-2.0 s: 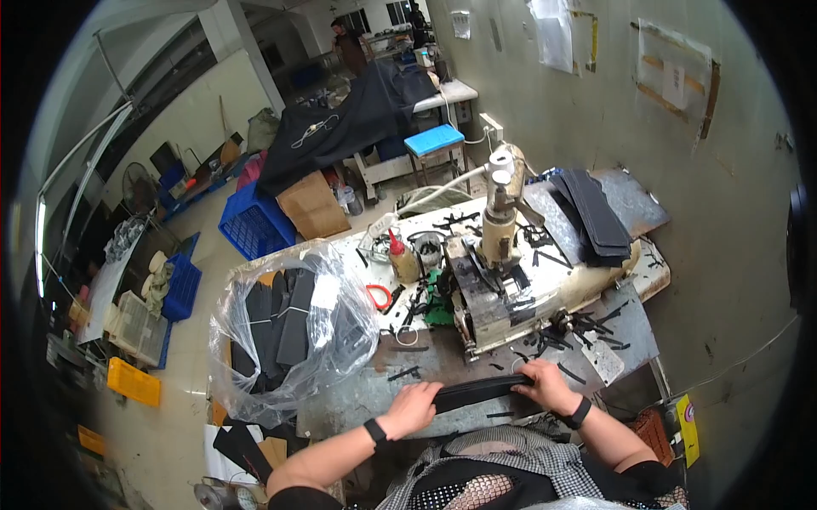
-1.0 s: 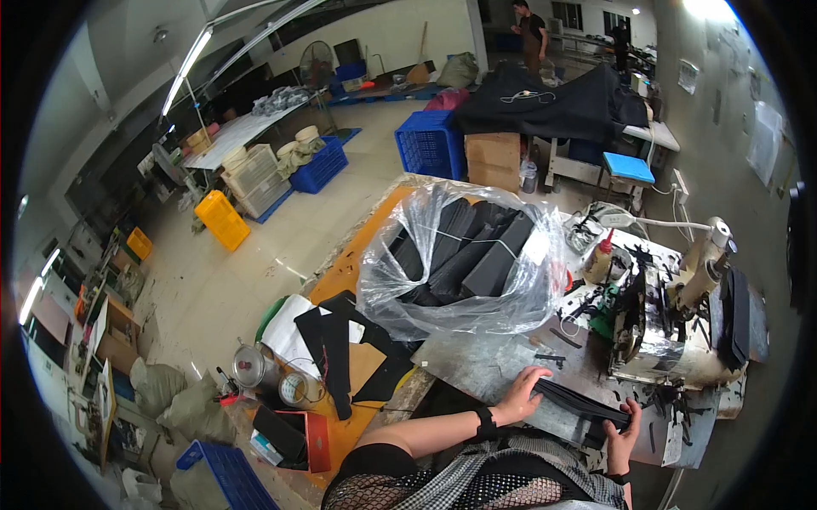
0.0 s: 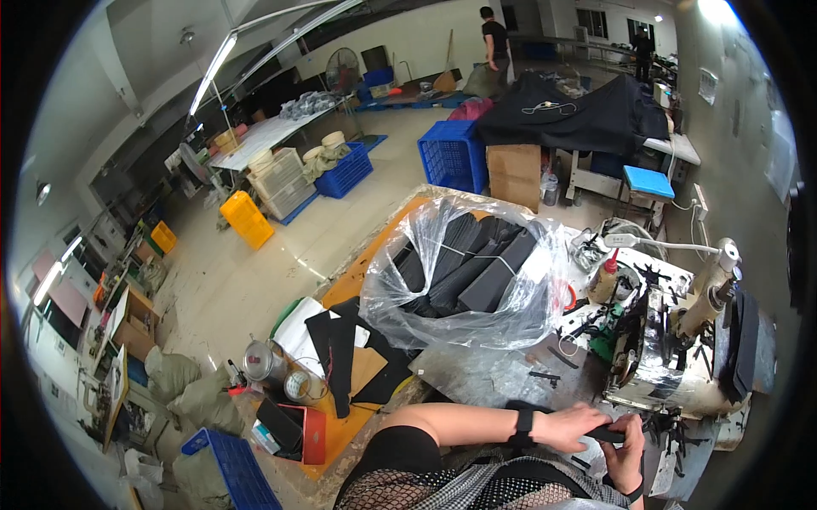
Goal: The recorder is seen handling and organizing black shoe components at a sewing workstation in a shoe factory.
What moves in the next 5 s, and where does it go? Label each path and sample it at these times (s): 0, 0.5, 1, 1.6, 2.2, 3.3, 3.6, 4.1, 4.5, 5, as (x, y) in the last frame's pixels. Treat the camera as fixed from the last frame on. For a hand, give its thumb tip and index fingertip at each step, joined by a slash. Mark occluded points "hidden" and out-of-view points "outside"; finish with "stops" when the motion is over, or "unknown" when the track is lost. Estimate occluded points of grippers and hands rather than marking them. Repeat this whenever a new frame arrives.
stack of black leather shoe pieces: (590, 430) (595, 439) (609, 426) (630, 413) (614, 449) (631, 423) (633, 423) (667, 428) (630, 427) (672, 429)
left hand: (581, 447)/(607, 423) (596, 450)/(632, 442) (624, 435)/(648, 425) (638, 404)/(668, 373) (596, 425)/(653, 419) (624, 370)/(615, 387) (627, 366)/(616, 380) (647, 406)/(659, 381) (617, 368)/(614, 379) (649, 413)/(665, 386)
right hand: (603, 442)/(618, 433) (604, 450)/(619, 439) (636, 444)/(672, 428) (642, 415)/(615, 436) (620, 434)/(620, 418) (643, 423)/(635, 415) (654, 413)/(646, 403) (683, 425)/(683, 411) (654, 412)/(645, 404) (683, 423)/(684, 407)

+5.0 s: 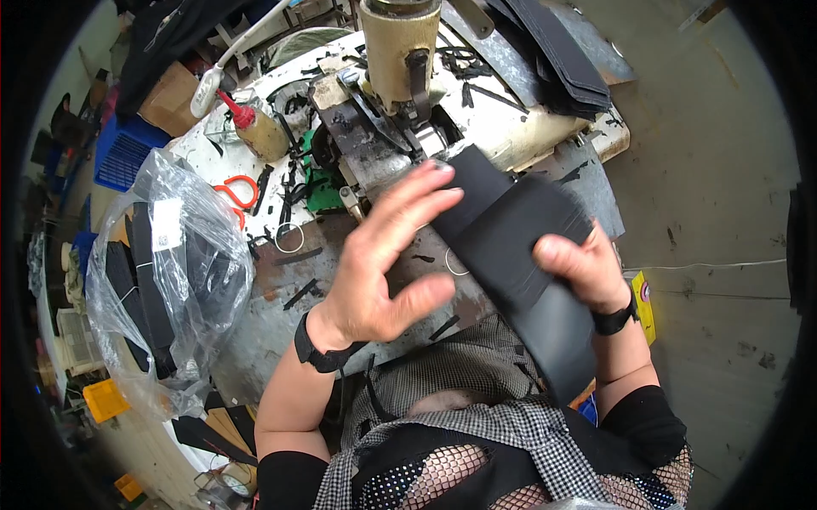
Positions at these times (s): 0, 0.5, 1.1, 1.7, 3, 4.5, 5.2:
stack of black leather shoe pieces: (523, 261) (465, 264) (458, 280) (480, 264) (469, 266) (482, 285) (550, 230)
left hand: (448, 282)/(445, 204) (365, 201)/(387, 200) (365, 230)/(375, 213) (423, 296)/(432, 231) (370, 208)/(394, 215) (414, 250)/(431, 237) (441, 234)/(452, 226)
right hand: (539, 244)/(515, 206) (479, 219)/(454, 210) (458, 251)/(434, 242) (504, 280)/(487, 247) (458, 233)/(451, 227) (475, 304)/(488, 303) (538, 207)/(551, 220)

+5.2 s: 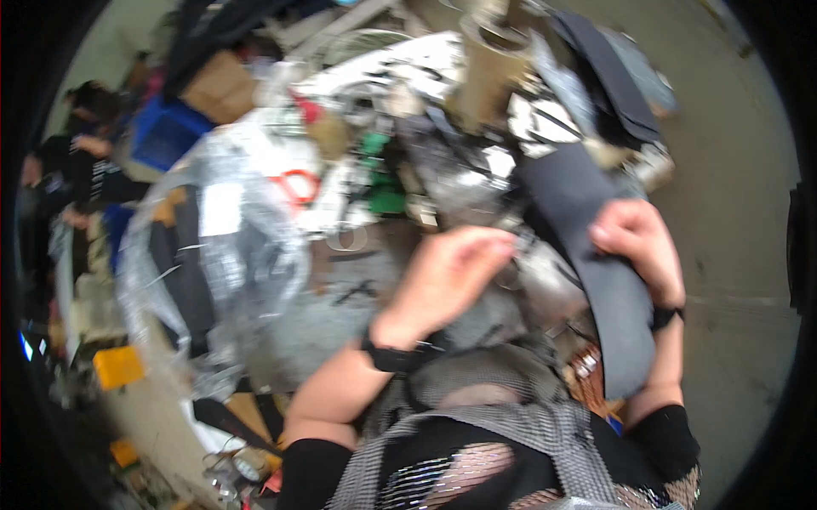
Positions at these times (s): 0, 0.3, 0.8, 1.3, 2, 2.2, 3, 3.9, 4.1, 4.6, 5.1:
stack of black leather shoe pieces: (600, 255) (584, 232) (461, 279) (419, 307) (423, 320) (415, 327) (422, 314) (414, 314) (414, 315) (414, 326) (418, 318)
left hand: (504, 250)/(512, 243) (545, 288)/(544, 220) (434, 319)/(426, 277) (432, 316)/(428, 302) (443, 324)/(433, 309) (438, 331)/(430, 314) (441, 318)/(432, 301) (438, 316)/(427, 300) (436, 317)/(427, 300) (434, 326)/(424, 307) (447, 316)/(443, 302)
right hand: (592, 234)/(601, 246) (562, 283)/(570, 288) (465, 326)/(465, 320) (478, 309)/(467, 288) (475, 310)/(469, 286) (467, 321)/(466, 303) (465, 308)/(464, 286) (459, 307)/(458, 283) (461, 305)/(459, 281) (463, 315)/(463, 293) (478, 315)/(481, 300)

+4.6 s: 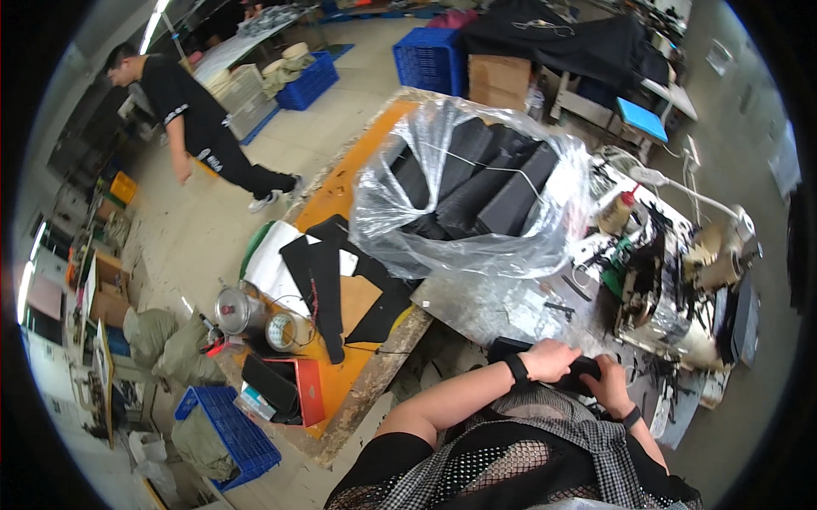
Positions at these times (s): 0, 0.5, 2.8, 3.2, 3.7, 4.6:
stack of black leather shoe pieces: (549, 362) (563, 358) (566, 356) (567, 355) (565, 351) (560, 351)
left hand: (564, 372)/(568, 356) (580, 372)/(586, 361) (578, 372)/(591, 356) (580, 368)/(590, 356) (579, 370)/(590, 354) (572, 366)/(584, 351)
right hand: (583, 380)/(595, 367) (596, 385)/(609, 376) stops

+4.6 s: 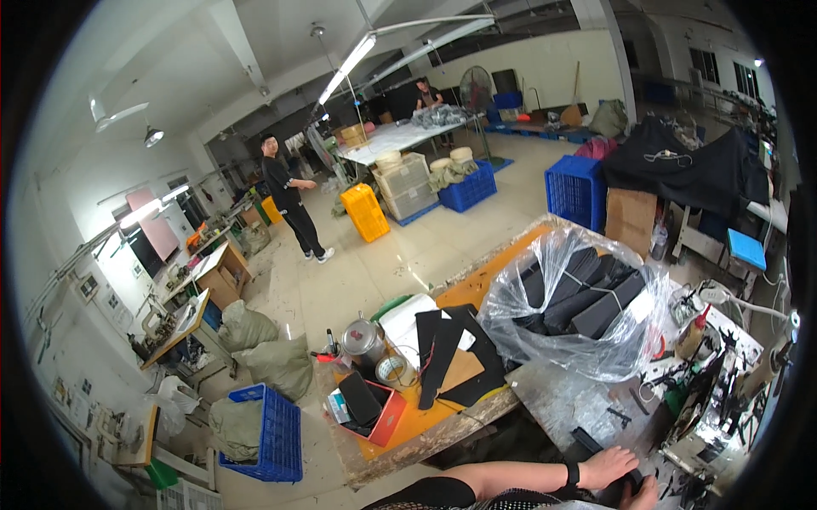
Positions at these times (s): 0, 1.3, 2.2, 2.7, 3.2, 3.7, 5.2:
stack of black leather shoe pieces: (608, 459) (613, 463) (617, 458) (630, 469) (616, 480) stops
left hand: (614, 477)/(629, 464) (690, 397)/(694, 392) (696, 375)/(692, 369) (628, 487)/(647, 476) stops
right hand: (631, 482)/(643, 486) (630, 499)/(643, 493) (623, 498)/(632, 495) (630, 496)/(643, 491) (639, 496)/(641, 495) (642, 493)/(644, 493) (651, 489)/(650, 491)

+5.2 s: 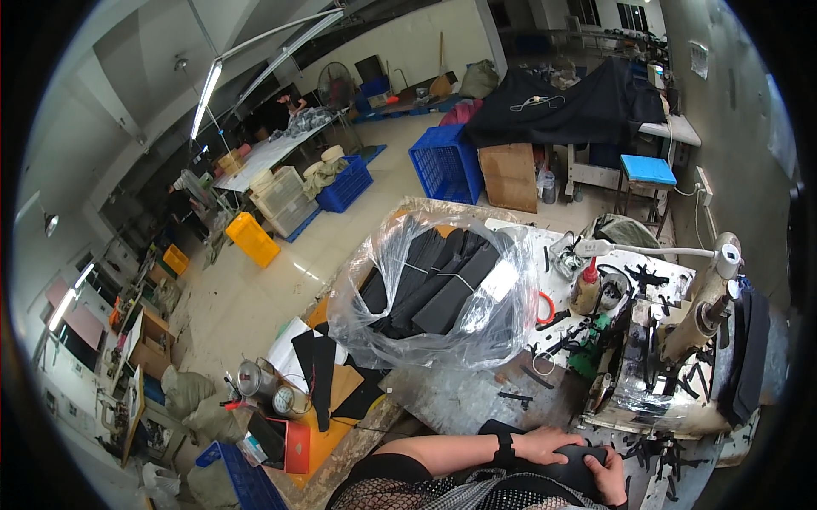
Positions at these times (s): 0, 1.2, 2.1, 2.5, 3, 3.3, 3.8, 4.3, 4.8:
stack of black leather shoe pieces: (551, 456) (553, 453) (549, 457) (549, 455) (549, 455) (550, 454) (550, 454) (556, 461) (590, 425)
left hand: (563, 462)/(582, 444) (565, 460)/(582, 443) (564, 461)/(582, 444) (565, 461)/(583, 443) (565, 461)/(583, 443) (566, 461)/(584, 443) (565, 462)/(583, 443) (569, 461)/(588, 441) (590, 420)/(597, 407)
right hand: (591, 460)/(594, 459) (587, 459)/(592, 452) (587, 460)/(592, 456) (587, 459)/(591, 456) (587, 459)/(591, 457) (587, 460)/(591, 456) (588, 460)/(592, 457) (586, 460)/(588, 458) (644, 449)/(654, 419)

